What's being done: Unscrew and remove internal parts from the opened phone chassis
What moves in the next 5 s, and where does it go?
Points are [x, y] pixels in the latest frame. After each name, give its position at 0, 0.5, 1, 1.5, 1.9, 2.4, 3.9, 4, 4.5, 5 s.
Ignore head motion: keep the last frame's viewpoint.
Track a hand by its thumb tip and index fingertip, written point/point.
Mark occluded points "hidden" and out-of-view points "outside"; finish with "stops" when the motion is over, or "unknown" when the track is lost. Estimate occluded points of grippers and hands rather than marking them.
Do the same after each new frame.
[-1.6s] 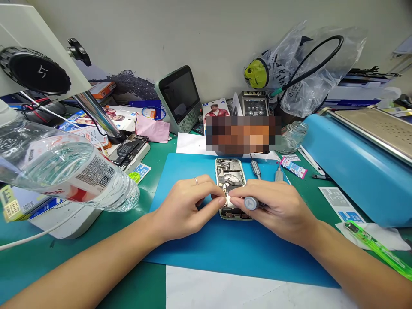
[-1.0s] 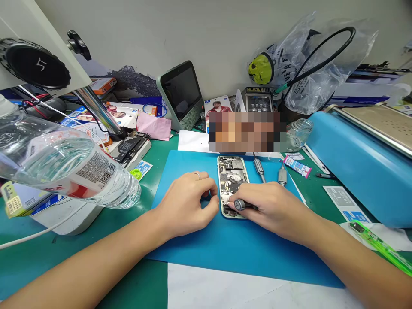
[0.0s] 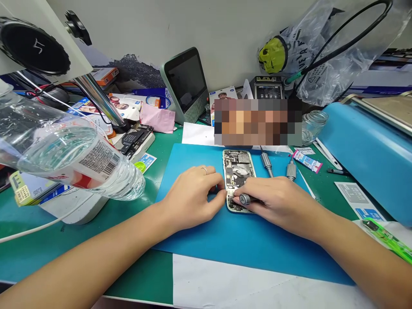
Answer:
gray precision screwdriver: [247, 200] [286, 174] [266, 185] [261, 189] [262, 189] [261, 188] [263, 188] [263, 187] [263, 186] [262, 183]
left hand: [223, 190]/[222, 195] [223, 197]/[228, 201] [224, 199]/[231, 203] [225, 199]/[232, 203] [225, 200]/[232, 203] [225, 201]/[238, 199] [220, 201]/[235, 200] [221, 202]/[235, 200] [221, 200]/[237, 198] [222, 192]/[232, 187]
right hand: [240, 197]/[237, 201] [275, 172]/[258, 172] [256, 185]/[250, 189] [252, 187]/[247, 192] [251, 188]/[246, 193] [251, 187]/[246, 192] [251, 189]/[248, 190] [251, 189]/[248, 190] [251, 186]/[247, 188] [250, 184]/[247, 187]

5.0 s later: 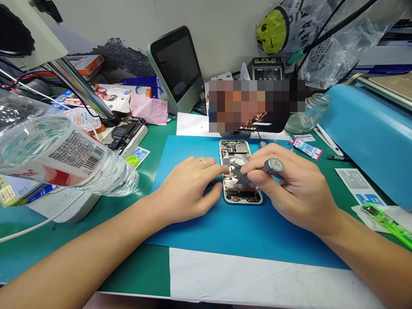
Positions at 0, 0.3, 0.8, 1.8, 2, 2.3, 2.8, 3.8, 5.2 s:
gray precision screwdriver: [261, 172] [263, 170] [267, 184] [235, 170] [233, 168] [242, 161] [277, 143] [265, 151] [264, 151]
left hand: [219, 183]/[229, 178] [215, 177]/[219, 176] [241, 197]/[234, 192] [172, 137]/[190, 155] [176, 137]/[192, 156] [195, 146]/[199, 159] [217, 164]/[222, 167] [215, 166]/[223, 171] [215, 166]/[222, 172]
right hand: [248, 173]/[244, 177] [250, 171]/[246, 175] [258, 188]/[250, 176] [235, 175]/[239, 172] [231, 173]/[235, 172] [241, 166]/[247, 154] [272, 144]/[290, 116] [260, 154]/[273, 131] [258, 155]/[269, 131]

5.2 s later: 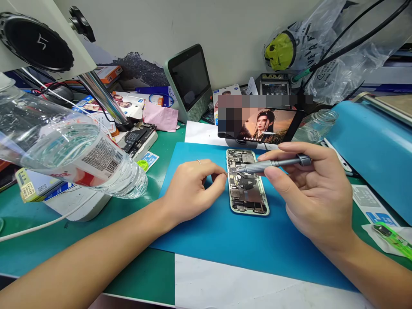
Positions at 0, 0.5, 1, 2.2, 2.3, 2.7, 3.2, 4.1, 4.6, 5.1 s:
gray precision screwdriver: [272, 165] [272, 164] [299, 158] [261, 183] [261, 183] [258, 184] [257, 183] [251, 188] stops
left hand: [223, 176]/[229, 182] [221, 177]/[227, 181] [223, 182]/[232, 181] [222, 192]/[231, 191] [222, 192]/[232, 191] [223, 192]/[232, 191] [227, 193]/[235, 193] [245, 198]/[243, 194] [225, 194]/[233, 196] [227, 190]/[233, 196]
right hand: [266, 167]/[278, 146] [266, 168]/[280, 146] [284, 161]/[319, 125] [255, 188]/[253, 161] [255, 188]/[252, 161] [254, 188]/[251, 160] [253, 189]/[249, 159] [253, 194]/[244, 169] [252, 198]/[249, 176] [257, 195]/[249, 177]

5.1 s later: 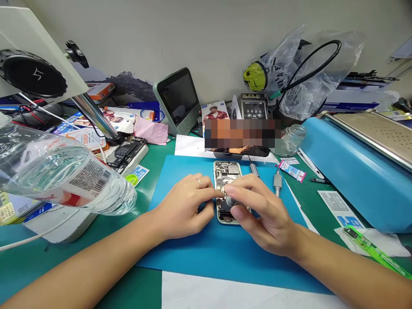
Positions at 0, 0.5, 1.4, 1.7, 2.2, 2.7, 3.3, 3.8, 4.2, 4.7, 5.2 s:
gray precision screwdriver: [230, 200] [230, 196] [228, 199] [228, 197] [229, 196] [236, 194] [237, 194] [236, 194] [236, 192] stops
left hand: [212, 201]/[217, 207] [212, 200]/[223, 200] [214, 201]/[219, 205] [215, 200]/[218, 206] [213, 200]/[219, 205] [214, 199]/[225, 200] [216, 200]/[226, 199] [215, 201]/[225, 200] [216, 206]/[228, 206] stops
right hand: [235, 205]/[224, 191] [238, 201]/[225, 183] [234, 202]/[223, 187] [231, 203]/[221, 188] [229, 204]/[223, 183] [235, 200]/[234, 175] [235, 201]/[233, 176] [233, 201]/[230, 176] [234, 199]/[233, 174] stops

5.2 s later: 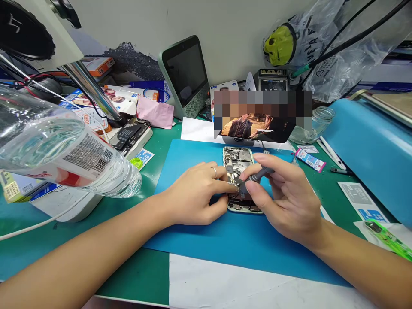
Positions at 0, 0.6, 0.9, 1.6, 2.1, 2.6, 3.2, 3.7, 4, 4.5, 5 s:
gray precision screwdriver: [256, 178] [256, 179] [256, 179] [255, 179] [254, 179] [253, 181] [254, 182] [252, 183] [251, 185] [256, 182] [268, 177]
left hand: [227, 196]/[239, 197] [227, 195]/[238, 196] [228, 195]/[238, 196] [228, 196]/[238, 197] [228, 197]/[237, 197] [228, 196]/[237, 197] [227, 197]/[237, 199] [228, 197]/[237, 199] [227, 196]/[233, 200] [227, 193]/[238, 192] [199, 152]/[209, 148]
right hand: [249, 185]/[256, 157] [250, 186]/[257, 159] [249, 187]/[256, 160] [249, 186]/[258, 158] [248, 186]/[257, 158] [247, 188]/[255, 162] [247, 189]/[257, 162] [246, 190]/[255, 166] [245, 191]/[254, 171] [249, 188]/[264, 163] [254, 183]/[288, 158]

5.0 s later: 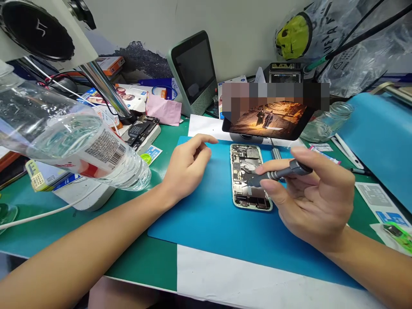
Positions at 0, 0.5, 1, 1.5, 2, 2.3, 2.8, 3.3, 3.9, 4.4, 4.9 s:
gray precision screwdriver: [278, 173] [244, 175] [232, 178] [269, 170] [272, 172] [281, 165] [291, 163] [285, 167] [279, 184] [284, 181] [280, 179]
left hand: [207, 149]/[217, 144] [202, 143]/[209, 138] [205, 143]/[213, 143] [235, 174]/[241, 165] [243, 180]/[242, 176] [237, 174]/[236, 174] [220, 161]/[212, 173] [215, 168]/[210, 174] [216, 171]/[210, 177] [221, 172]/[213, 180] [240, 195]/[218, 200]
right hand: [263, 180]/[301, 153] [247, 183]/[246, 176] [239, 184]/[233, 186] [269, 177]/[289, 150] [264, 179]/[293, 147] [269, 175]/[306, 142] [279, 169]/[314, 134] [274, 172]/[303, 138] [268, 190]/[293, 165] [266, 187]/[314, 155] [266, 186]/[295, 158]

